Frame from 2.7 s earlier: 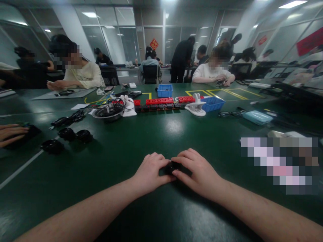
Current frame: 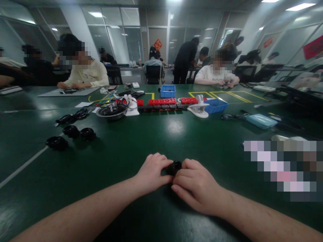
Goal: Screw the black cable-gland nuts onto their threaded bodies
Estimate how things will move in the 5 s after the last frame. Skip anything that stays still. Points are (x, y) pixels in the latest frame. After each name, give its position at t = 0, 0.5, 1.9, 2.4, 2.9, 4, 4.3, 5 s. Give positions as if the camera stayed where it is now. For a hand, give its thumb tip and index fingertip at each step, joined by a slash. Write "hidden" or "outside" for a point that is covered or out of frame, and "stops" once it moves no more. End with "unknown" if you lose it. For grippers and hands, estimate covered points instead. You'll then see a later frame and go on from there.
right hand: (175, 186)/(176, 190) (181, 157)/(179, 159) (178, 172)/(174, 164) (177, 173)/(173, 163) (173, 177)/(172, 165) (171, 198)/(167, 185) (174, 189)/(177, 190) (179, 158)/(181, 165)

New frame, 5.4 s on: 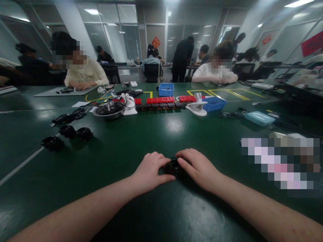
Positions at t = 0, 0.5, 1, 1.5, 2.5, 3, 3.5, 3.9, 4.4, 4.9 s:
right hand: (178, 159)/(176, 160) (175, 169)/(174, 164) (177, 164)/(173, 160) (190, 157)/(188, 151) (318, 237)/(321, 239) unknown

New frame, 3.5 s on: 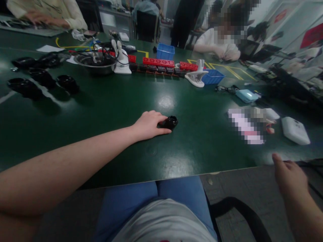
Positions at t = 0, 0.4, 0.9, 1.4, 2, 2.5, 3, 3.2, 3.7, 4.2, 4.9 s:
right hand: (271, 156)/(266, 158) (203, 120)/(200, 116) (173, 119)/(173, 113) (173, 122)/(168, 117) (174, 127)/(174, 129) (177, 114)/(175, 120) (178, 116)/(169, 113) (176, 117)/(170, 115) (173, 122)/(169, 111) (173, 120)/(171, 116) (172, 121)/(170, 119)

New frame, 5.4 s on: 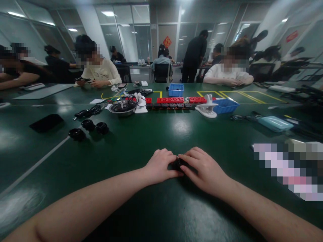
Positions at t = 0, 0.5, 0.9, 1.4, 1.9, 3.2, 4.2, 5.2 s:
right hand: (183, 165)/(178, 160) (179, 171)/(173, 162) (178, 178)/(171, 169) (180, 181)/(182, 184) (185, 160)/(187, 166) (182, 166)/(178, 160) (182, 167)/(178, 160) (177, 184)/(176, 182)

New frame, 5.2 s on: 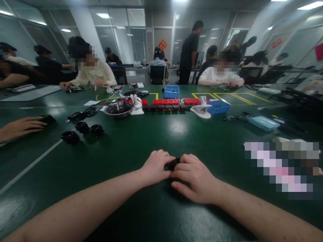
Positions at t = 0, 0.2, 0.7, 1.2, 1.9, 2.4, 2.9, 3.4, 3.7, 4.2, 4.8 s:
right hand: (173, 183)/(173, 182) (175, 180)/(180, 183) (180, 160)/(180, 163) (179, 162)/(176, 158) (179, 167)/(177, 161) (179, 166)/(176, 160) (179, 167)/(176, 160) (177, 171)/(174, 161) (174, 176)/(170, 161) (174, 189)/(170, 177) (179, 169)/(187, 177)

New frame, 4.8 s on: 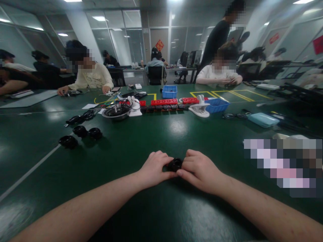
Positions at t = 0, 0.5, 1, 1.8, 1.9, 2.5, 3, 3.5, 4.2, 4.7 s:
right hand: (177, 170)/(185, 177) (180, 154)/(177, 153) (178, 164)/(174, 157) (178, 168)/(174, 164) (178, 168)/(173, 164) (177, 173)/(169, 166) (176, 183)/(171, 182) (179, 163)/(184, 172) (180, 162)/(176, 156) (178, 167)/(174, 161)

